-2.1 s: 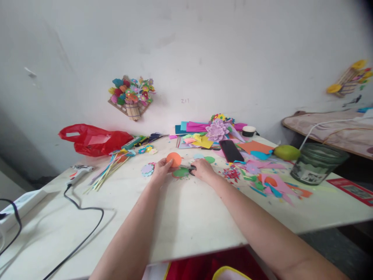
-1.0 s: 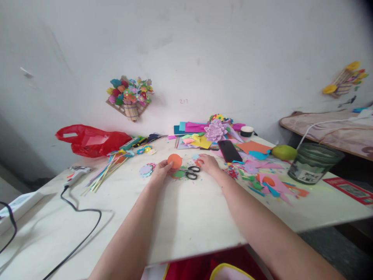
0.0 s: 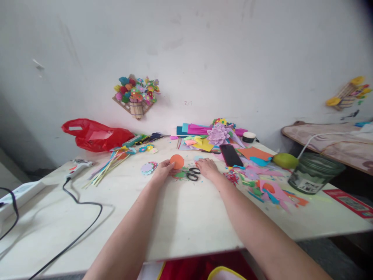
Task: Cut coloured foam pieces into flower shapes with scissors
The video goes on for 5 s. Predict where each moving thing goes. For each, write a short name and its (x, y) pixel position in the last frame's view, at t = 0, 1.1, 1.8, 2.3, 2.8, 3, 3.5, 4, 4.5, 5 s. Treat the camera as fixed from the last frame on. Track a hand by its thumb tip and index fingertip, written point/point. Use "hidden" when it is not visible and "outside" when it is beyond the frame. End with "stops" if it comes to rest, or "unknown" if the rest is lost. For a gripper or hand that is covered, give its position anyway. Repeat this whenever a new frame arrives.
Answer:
orange foam circle: (177, 162) (177, 161) (182, 163) (185, 166) (184, 167) (184, 167) (184, 167) (184, 167) (181, 165) (175, 160)
light blue foam flower: (198, 158) (199, 157) (186, 165) (185, 166) (184, 166) (184, 167) (184, 167) (184, 166) (181, 165) (175, 160)
left hand: (178, 162)/(177, 164) (178, 162)/(176, 164) (182, 165)/(184, 167) (183, 165)/(182, 170) (183, 165)/(181, 170) (184, 166)/(181, 171) (184, 166)/(181, 171) (185, 168)/(186, 170) (182, 166)/(180, 169) (178, 159)/(175, 162)
right hand: (197, 164)/(197, 165) (201, 154)/(203, 153) (189, 160)/(189, 160) (187, 160)/(188, 162) (186, 160)/(190, 167) (185, 164)/(190, 168) (186, 163)/(191, 168) (185, 163)/(190, 168) (185, 165)/(187, 170) (192, 172)/(191, 168)

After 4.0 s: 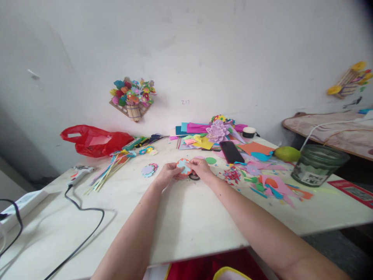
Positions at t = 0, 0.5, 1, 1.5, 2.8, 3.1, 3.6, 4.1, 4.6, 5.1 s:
orange foam circle: (184, 167) (181, 166) (175, 160) (173, 159) stops
light blue foam flower: (184, 166) (181, 165) (175, 160) (173, 159) stops
black-handled scissors: (192, 175) (192, 175) (191, 172) (191, 171) (185, 169) stops
left hand: (185, 168)/(186, 169) (182, 166)/(180, 169) (177, 160)/(175, 162) (176, 158)/(174, 160) stops
right hand: (185, 163)/(190, 168) (185, 165)/(187, 169) (193, 172)/(191, 168) (199, 170)/(193, 168) (183, 168)/(185, 173) (184, 169)/(184, 173) (183, 170)/(186, 174) stops

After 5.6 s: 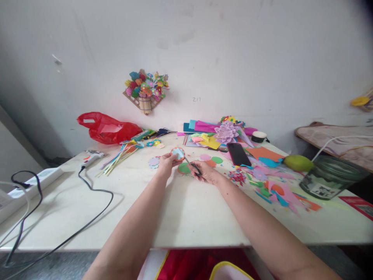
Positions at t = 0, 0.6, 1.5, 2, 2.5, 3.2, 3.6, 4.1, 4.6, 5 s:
orange foam circle: (177, 154) (177, 155) (178, 155) (178, 154) (179, 154) (181, 156) stops

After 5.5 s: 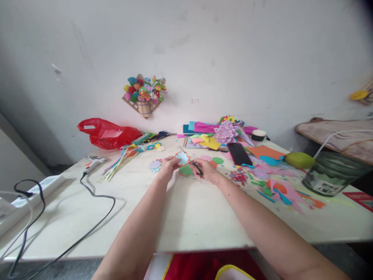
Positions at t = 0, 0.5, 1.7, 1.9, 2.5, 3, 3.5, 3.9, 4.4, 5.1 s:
orange foam circle: (182, 159) (181, 159) (190, 170) (187, 166) (180, 157) stops
light blue foam flower: (182, 158) (181, 159) (190, 169) (187, 166) (180, 157) stops
left hand: (181, 160)/(179, 161) (180, 160)/(178, 160) (188, 169)/(188, 171) (187, 165)/(185, 167) (180, 157)/(179, 158) stops
right hand: (191, 167)/(190, 166) (191, 168)/(189, 168) (193, 165)/(194, 158) (191, 166)/(193, 159) (190, 164)/(192, 166) (190, 164)/(190, 169) (190, 165)/(191, 171) stops

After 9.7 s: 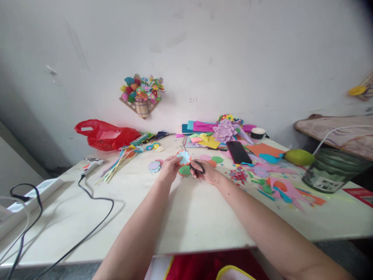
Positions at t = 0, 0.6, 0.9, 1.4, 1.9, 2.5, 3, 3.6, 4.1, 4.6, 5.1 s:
orange foam circle: (184, 158) (183, 158) (183, 157) (183, 158) (183, 159) (185, 162) (187, 166) (187, 168) (181, 160) stops
light blue foam flower: (184, 157) (183, 157) (183, 157) (183, 158) (183, 158) (185, 162) (187, 165) (187, 167) (181, 160) stops
black-handled scissors: (192, 163) (192, 163) (192, 163) (192, 164) (193, 164) (198, 158) (199, 157) (198, 160) (195, 160) (192, 163) (192, 164)
left hand: (182, 158)/(177, 160) (181, 158)/(178, 160) (182, 158)/(178, 159) (181, 159)/(180, 157) (180, 159)/(179, 158) (183, 161)/(179, 163) (186, 165)/(181, 166) (188, 167)/(185, 168) (182, 159)/(180, 160) (179, 156)/(177, 156) (180, 156)/(178, 155)
right hand: (190, 161)/(192, 167) (188, 165)/(191, 168) (185, 166)/(189, 167) (185, 169)/(187, 167) (185, 170)/(187, 168) (191, 162)/(194, 158) (192, 162)/(195, 155) (192, 164)/(193, 158) (194, 157)/(192, 163) (189, 165)/(191, 169) (189, 166)/(192, 170)

